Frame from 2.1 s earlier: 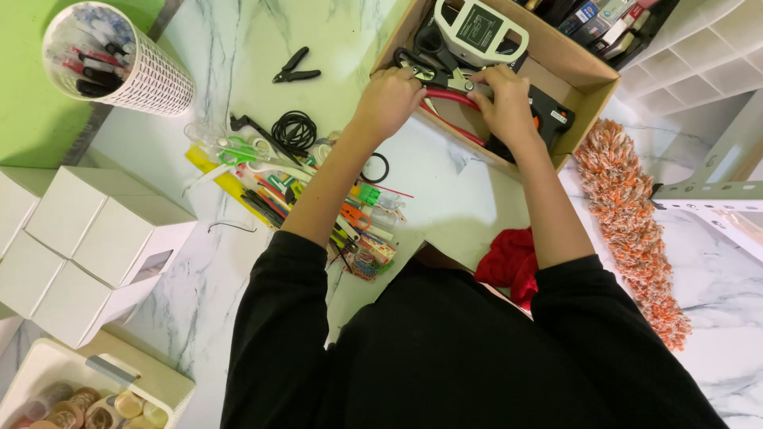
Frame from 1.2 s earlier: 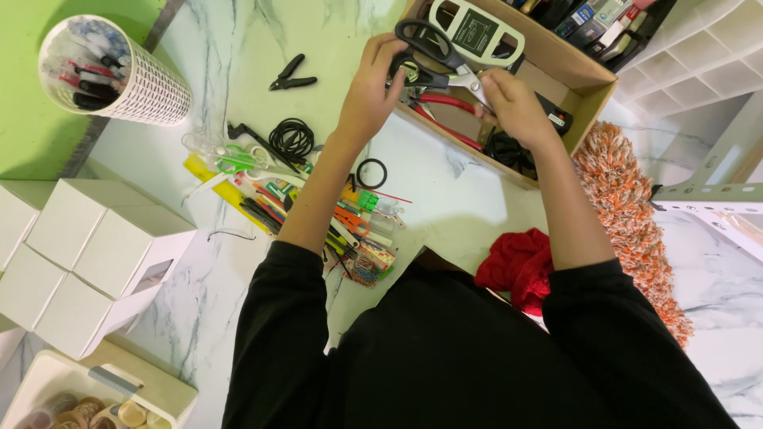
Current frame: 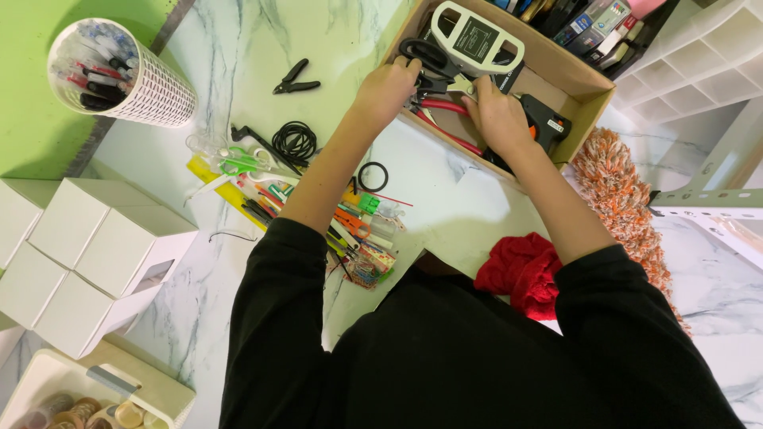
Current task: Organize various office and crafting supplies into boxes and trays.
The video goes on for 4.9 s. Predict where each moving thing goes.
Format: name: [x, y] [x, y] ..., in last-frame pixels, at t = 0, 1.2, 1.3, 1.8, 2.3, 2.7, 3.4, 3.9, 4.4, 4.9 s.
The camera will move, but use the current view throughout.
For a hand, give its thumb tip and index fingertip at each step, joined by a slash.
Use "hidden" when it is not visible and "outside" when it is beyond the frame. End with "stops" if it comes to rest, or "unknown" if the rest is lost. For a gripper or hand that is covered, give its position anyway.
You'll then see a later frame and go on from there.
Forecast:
black and neon-yellow utility knife: [337, 244] [337, 244] [337, 244] [337, 244] [273, 227] [296, 219] [430, 168] [465, 128] [461, 126] [459, 121]
left hand: [412, 90]/[408, 72] [408, 86]/[408, 78] [409, 85]/[408, 77] [346, 171]/[343, 156] [289, 259]/[270, 242] [292, 237]/[275, 219] [419, 185]/[425, 153] [436, 119]/[440, 106] [444, 120]/[441, 112] [441, 124]/[440, 114]
right hand: [463, 100]/[478, 86] [471, 98]/[452, 80] [474, 99]/[457, 79] [372, 191]/[351, 166] [294, 265]/[278, 231] [310, 235]/[301, 211] [441, 192]/[430, 154] [479, 152]/[487, 123] [472, 148]/[474, 123] [478, 135]/[478, 118]

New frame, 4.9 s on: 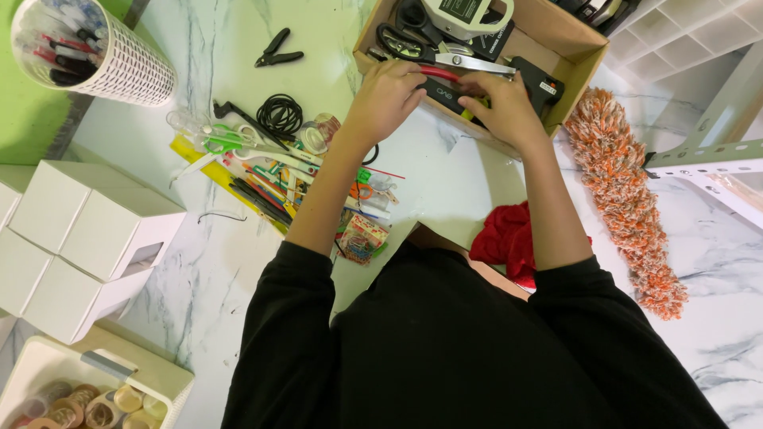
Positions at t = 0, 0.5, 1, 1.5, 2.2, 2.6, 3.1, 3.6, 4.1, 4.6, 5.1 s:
black and neon-yellow utility knife: [444, 94] [422, 96] [422, 96] [422, 96] [422, 96] [422, 96] [422, 96] [422, 96] [422, 96] hidden hidden
left hand: [422, 94]/[421, 83] [314, 154]/[314, 139] [278, 223]/[274, 215] [288, 231]/[284, 222] [322, 289]/[296, 270] [319, 293]/[319, 285] [310, 317]/[291, 309] [345, 284]/[315, 263] [288, 410]/[265, 404] outside outside
right hand: [461, 105]/[461, 87] [354, 177]/[343, 159] [319, 193]/[310, 180] [325, 215]/[315, 208] [335, 279]/[314, 260] [344, 259]/[329, 256] [348, 271]/[325, 270] [342, 293]/[312, 287] [303, 376]/[271, 378] outside/[196, 428] [162, 360]/[129, 348]

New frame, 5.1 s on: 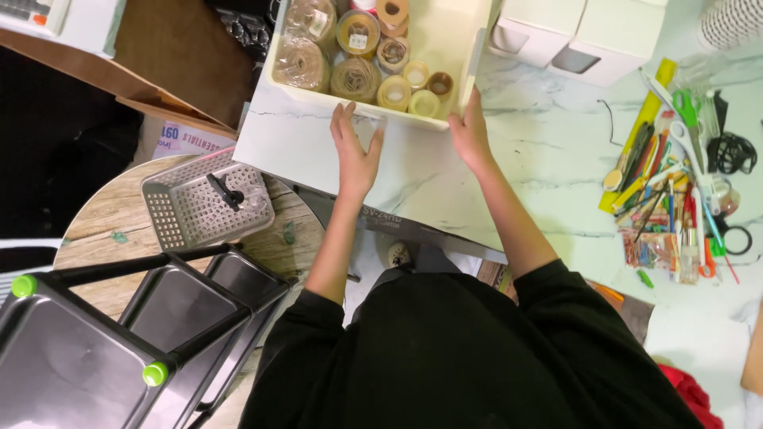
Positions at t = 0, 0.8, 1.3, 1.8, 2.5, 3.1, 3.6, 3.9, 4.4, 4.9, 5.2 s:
cream tray of tape and twine: [384, 50] [384, 50] [384, 50] [384, 50] [384, 50] [384, 50] [384, 50] [398, 80] [391, 36] outside outside
open white flip-lid box: hidden hidden outside outside [517, 15] [548, 93] [564, 105] stops
open white flip-lid box: outside outside outside outside [644, 26] [636, 118] [656, 134] stops
left hand: [379, 131]/[350, 103] [389, 61]/[384, 35] outside outside [572, 50]/[555, 54] [596, 134]/[579, 120] [440, 139]/[431, 105] [407, 168]/[337, 117] [400, 125]/[338, 73] [400, 77]/[340, 27] [399, 56]/[336, 6]
right hand: [453, 112]/[468, 77] [471, 92]/[471, 86] outside outside [617, 100]/[620, 85] [590, 165]/[593, 151] [453, 187]/[451, 163] [432, 181]/[425, 166] [425, 130]/[422, 120] [422, 128]/[415, 85] [417, 141]/[407, 99]

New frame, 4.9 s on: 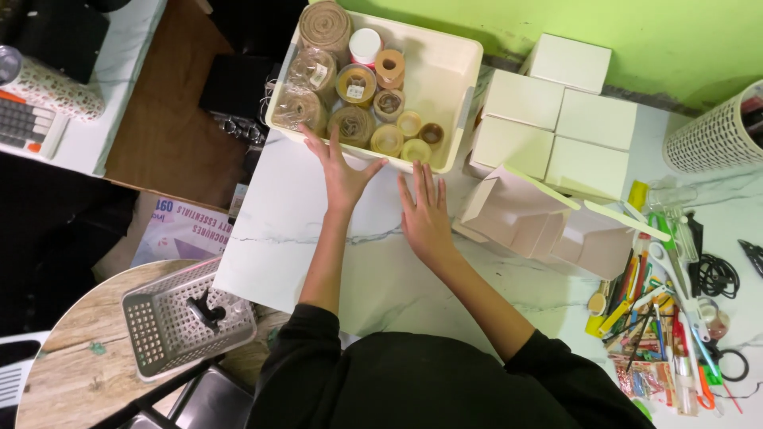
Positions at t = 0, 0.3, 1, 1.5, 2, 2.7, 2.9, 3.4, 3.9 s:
cream tray of tape and twine: [376, 89] [376, 73] [466, 16] stops
red cloth: outside outside outside outside outside outside [594, 354] [481, 193] [474, 120]
left hand: [388, 163]/[335, 121] [387, 145]/[333, 103] [442, 201]/[440, 180] [628, 361]/[649, 362] outside outside [633, 396]/[663, 377] [461, 181]/[476, 149] [438, 19]/[437, 7]
right hand: [409, 210]/[403, 174] [404, 222]/[395, 185] [453, 253]/[451, 223] [652, 394]/[673, 377] outside outside outside [611, 147]/[607, 132] outside

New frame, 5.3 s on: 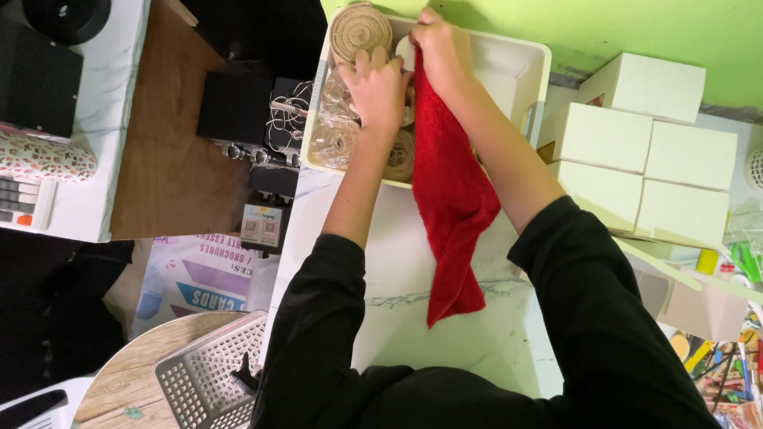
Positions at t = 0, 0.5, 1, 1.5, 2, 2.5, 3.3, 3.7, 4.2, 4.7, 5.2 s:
open white flip-lid box: [644, 274] [644, 274] [644, 274] [644, 274] [644, 274] [644, 274] [644, 274] [644, 274] [644, 274] [619, 349] [647, 418]
open white flip-lid box: [706, 305] [706, 305] [706, 305] [706, 305] [706, 305] [706, 305] [706, 305] [706, 305] [706, 305] [714, 384] outside
red cloth: [453, 197] [452, 192] [453, 193] [453, 205] [445, 275] [453, 284] stops
brown tape roll: [426, 128] [426, 128] [426, 128] [426, 128] [426, 128] [426, 128] [478, 95] [463, 84] [482, 134] stops
left hand: [408, 75]/[397, 64] [411, 70]/[399, 61] [411, 68]/[398, 59] [411, 76]/[407, 67] [420, 234]/[426, 217] [480, 144]/[475, 129] [488, 95]/[483, 88] [473, 102]/[472, 86] [533, 254]/[542, 227] [566, 355]/[578, 285] [576, 390]/[583, 347]
right hand: [418, 40]/[416, 40] [418, 52]/[416, 52] [423, 36]/[415, 35] [418, 51]/[416, 46] [446, 226]/[445, 217] [464, 243]/[473, 238] [482, 245]/[489, 239] [487, 251]/[493, 241] [600, 309]/[612, 288] [681, 375]/[716, 360] outside

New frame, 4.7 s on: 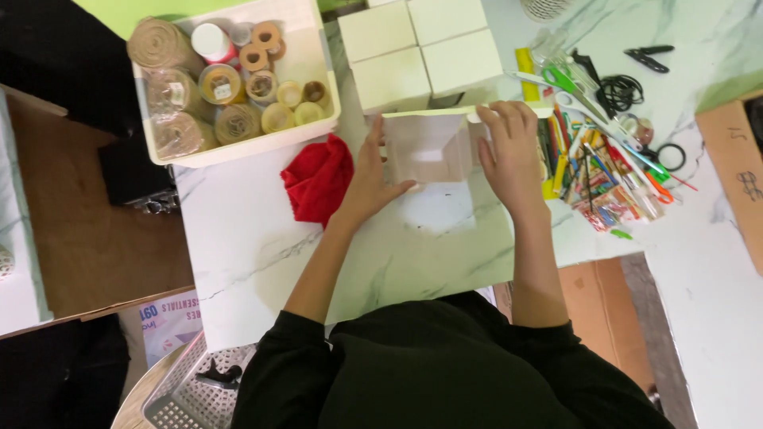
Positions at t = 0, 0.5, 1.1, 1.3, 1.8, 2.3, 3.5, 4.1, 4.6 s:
open white flip-lid box: [427, 148] [459, 185] [472, 191] [464, 190] stops
open white flip-lid box: [510, 137] [536, 155] [543, 174] [544, 165] stops
closed white box with window: outside outside outside outside outside outside [372, 24] [368, 21] [342, 1]
closed white box with window: [377, 32] [377, 32] [377, 32] [377, 32] [377, 32] [377, 32] hidden [381, 77] [367, 72]
left hand: [415, 186]/[380, 117] [433, 210]/[408, 165] [430, 226]/[400, 162] [396, 164]/[377, 127] [367, 11]/outside [381, 9]/[359, 8] [358, 97]/[324, 45] [355, 86]/[320, 21] [333, 71]/[301, 20]
right hand: [482, 143]/[481, 109] [533, 162]/[532, 146] [537, 146]/[530, 135] [525, 112]/[514, 99] outside outside [426, 66]/[414, 16] [415, 64]/[408, 11] [389, 46]/[388, 10]

